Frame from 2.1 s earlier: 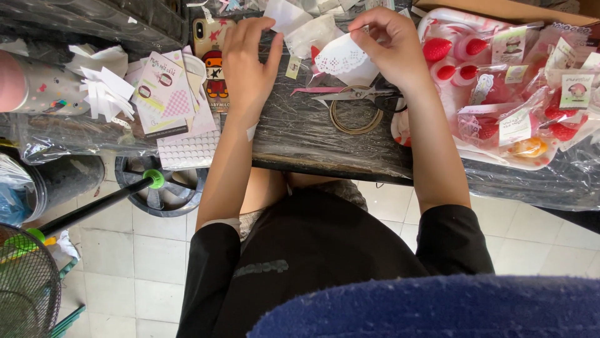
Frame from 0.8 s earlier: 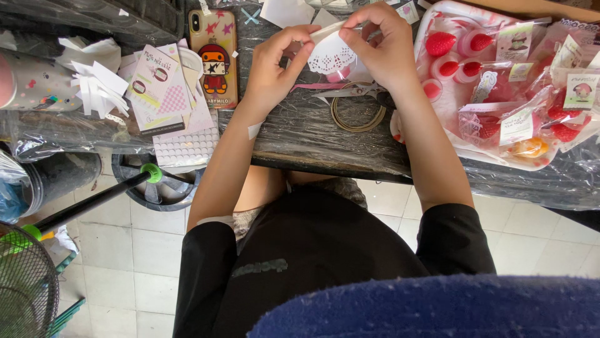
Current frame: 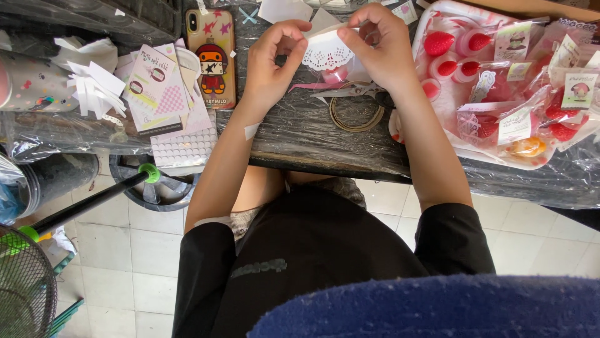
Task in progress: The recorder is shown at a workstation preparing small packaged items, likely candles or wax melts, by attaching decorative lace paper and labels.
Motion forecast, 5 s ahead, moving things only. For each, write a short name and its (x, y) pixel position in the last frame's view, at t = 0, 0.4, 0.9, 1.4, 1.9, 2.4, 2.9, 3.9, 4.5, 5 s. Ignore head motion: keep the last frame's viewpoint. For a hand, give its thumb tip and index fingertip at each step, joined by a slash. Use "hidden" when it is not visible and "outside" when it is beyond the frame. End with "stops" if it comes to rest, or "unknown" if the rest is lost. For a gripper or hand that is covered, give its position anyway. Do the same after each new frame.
white lace paper doily piece: (328, 51) (329, 52) (329, 55) (328, 55) (327, 55) (328, 56) (327, 54) (327, 52) (327, 54) (324, 68)
left hand: (305, 43)/(299, 40) (305, 44)/(298, 43) (302, 49)/(297, 48) (304, 50)/(295, 49) (304, 51)/(295, 50) (305, 51)/(295, 50) (303, 50)/(292, 49) (305, 53)/(293, 37) (301, 47)/(293, 38) (319, 56)/(316, 45)
right hand: (342, 33)/(352, 29) (344, 32)/(358, 31) (344, 35)/(359, 34) (343, 34)/(360, 32) (343, 35)/(359, 32) (344, 34)/(360, 31) (344, 34)/(357, 30) (348, 36)/(358, 23) (345, 39)/(353, 26) (333, 53)/(336, 43)

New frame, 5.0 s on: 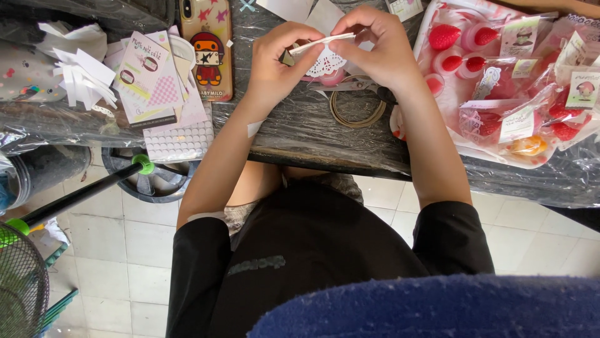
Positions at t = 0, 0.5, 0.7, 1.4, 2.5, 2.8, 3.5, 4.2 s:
clear bag with strawberry item and paper header: (331, 76) (331, 77) (331, 77) (333, 77) (333, 75) (334, 75) (338, 61) (341, 72)
left hand: (320, 48)/(317, 36) (315, 45)/(316, 36) (314, 43)/(317, 36) (314, 50)/(313, 46) (313, 44)/(315, 40) (313, 44)/(312, 42) (316, 48)/(316, 42) (307, 56)/(314, 44)
right hand: (334, 45)/(337, 34) (330, 48)/(333, 32) (327, 46)/(331, 42) (318, 53)/(333, 45) (324, 46)/(332, 38) (327, 47)/(329, 45) (323, 53)/(329, 43) (332, 39)/(331, 29)

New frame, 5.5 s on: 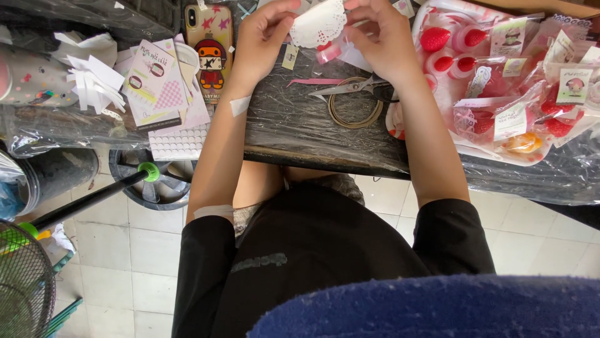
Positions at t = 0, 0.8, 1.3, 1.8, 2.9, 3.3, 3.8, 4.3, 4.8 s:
white lace paper doily piece: (319, 25) (330, 32) (324, 18) (323, 12) (328, 22) (318, 37) (323, 53) (325, 49) (325, 47)
clear bag with strawberry item and paper header: (327, 50) (333, 53) (328, 42) (319, 34) (325, 35) (316, 36) (331, 38) (331, 34) (317, 28)
left hand: (293, 22)/(299, 8) (308, 26)/(313, 16) (295, 15)/(301, 6) (304, 24)/(299, 4) (306, 20)/(304, 7) (310, 27)/(302, 16) (317, 50)/(316, 25) (316, 45)/(316, 28) (319, 43)/(313, 35)
right hand: (350, 28)/(354, 6) (351, 24)/(353, 19) (351, 22)/outside (346, 22)/outside (346, 19)/(346, 8) (330, 47)/(326, 32) (333, 30)/(327, 3) (335, 21)/(346, 6) (325, 55)/(334, 45)

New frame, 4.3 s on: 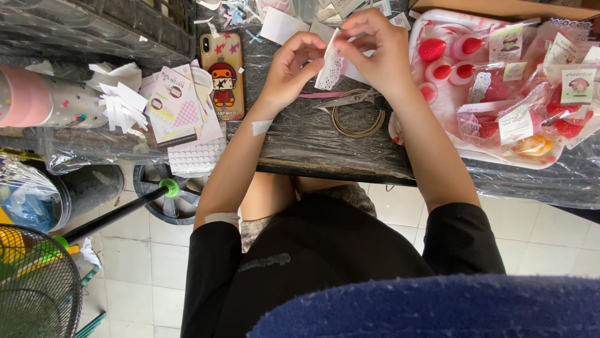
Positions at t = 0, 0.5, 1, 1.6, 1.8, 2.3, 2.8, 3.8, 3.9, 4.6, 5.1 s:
white lace paper doily piece: (330, 66) (329, 64) (335, 64) (341, 63) (343, 60) (385, 12) (381, 16) (370, 26) stops
clear bag with strawberry item and paper header: (336, 53) (323, 47) (326, 45) (330, 55) (325, 55) (296, 42) (311, 54) (317, 76) (315, 74) (319, 80) (319, 73)
left hand: (323, 63)/(321, 48) (325, 61)/(319, 54) (329, 71)/(323, 59) (321, 64)/(318, 63) (316, 56)/(313, 56) (271, 32)/(271, 33) (285, 34)/(288, 34) (318, 57)/(321, 40) (318, 57)/(324, 46) (321, 64)/(324, 56) (315, 56)/(317, 53)
right hand: (339, 40)/(349, 27) (330, 71)/(339, 62) (333, 60)/(336, 55) (338, 51)/(343, 49) (343, 46)/(349, 45) outside (366, 25)/(366, 20) (329, 60)/(333, 55) (329, 63)/(333, 58) (330, 68)/(335, 56) (332, 70)/(332, 64)

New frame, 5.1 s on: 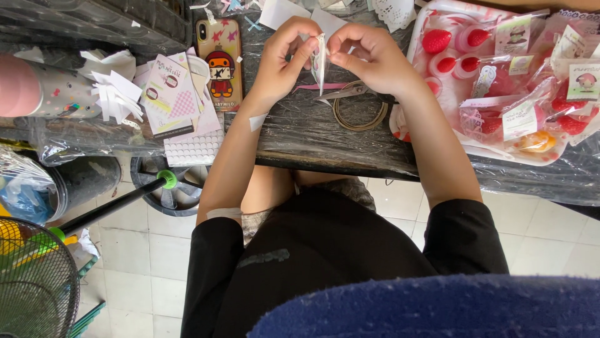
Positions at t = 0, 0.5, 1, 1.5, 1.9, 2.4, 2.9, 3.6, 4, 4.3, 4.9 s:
clear bag with strawberry item and paper header: (319, 60) (290, 23) (310, 34) (327, 37) (326, 25) (327, 26) (329, 32) stops
left hand: (315, 42)/(317, 39) (264, 15)/(274, 14) (282, 42)/(287, 32) (311, 52)/(313, 46) (323, 59)/(319, 33) (322, 57)/(318, 31) (311, 44)/(313, 23) (316, 45)/(318, 30) (319, 49)/(324, 36) (323, 46)/(319, 41) (322, 47)/(318, 42)
right hand: (332, 57)/(333, 51) (349, 56)/(357, 53) (376, 28)/(376, 22) (363, 21)/(365, 16) (327, 56)/(329, 44) (326, 52)/(329, 41) (328, 43)/(331, 37) (327, 45)/(328, 36) (330, 45)/(334, 38) (331, 47)/(336, 45) (333, 46)/(337, 46)

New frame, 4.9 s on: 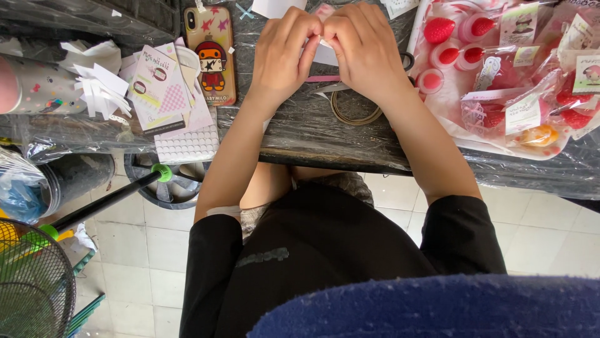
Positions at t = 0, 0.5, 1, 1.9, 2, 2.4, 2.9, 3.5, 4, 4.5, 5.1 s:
clear bag with strawberry item and paper header: (322, 21) (325, 21) (332, 24) (331, 32) (328, 32) (315, 28) (330, 33) (306, 22) (294, 34) (295, 32) (325, 49)
left hand: (319, 36)/(315, 31) (319, 40)/(315, 28) (325, 43)/(325, 28) (303, 24)/(308, 16) (298, 20)/(305, 12) (280, 6)/(298, 5) (320, 40)/(318, 15) (302, 19)/(293, 12) (289, 15)/(288, 13) (273, 11)/(280, 7) (305, 30)/(304, 23)
right hand: (331, 35)/(335, 36) (326, 35)/(335, 21) (326, 33)/(332, 22) (356, 5)/(353, 3) (355, 7)/(350, 3) (351, 11)/(339, 1) (352, 5)/outside (338, 26)/(341, 23) (339, 42)/(341, 36) outside (331, 39)/(329, 21)

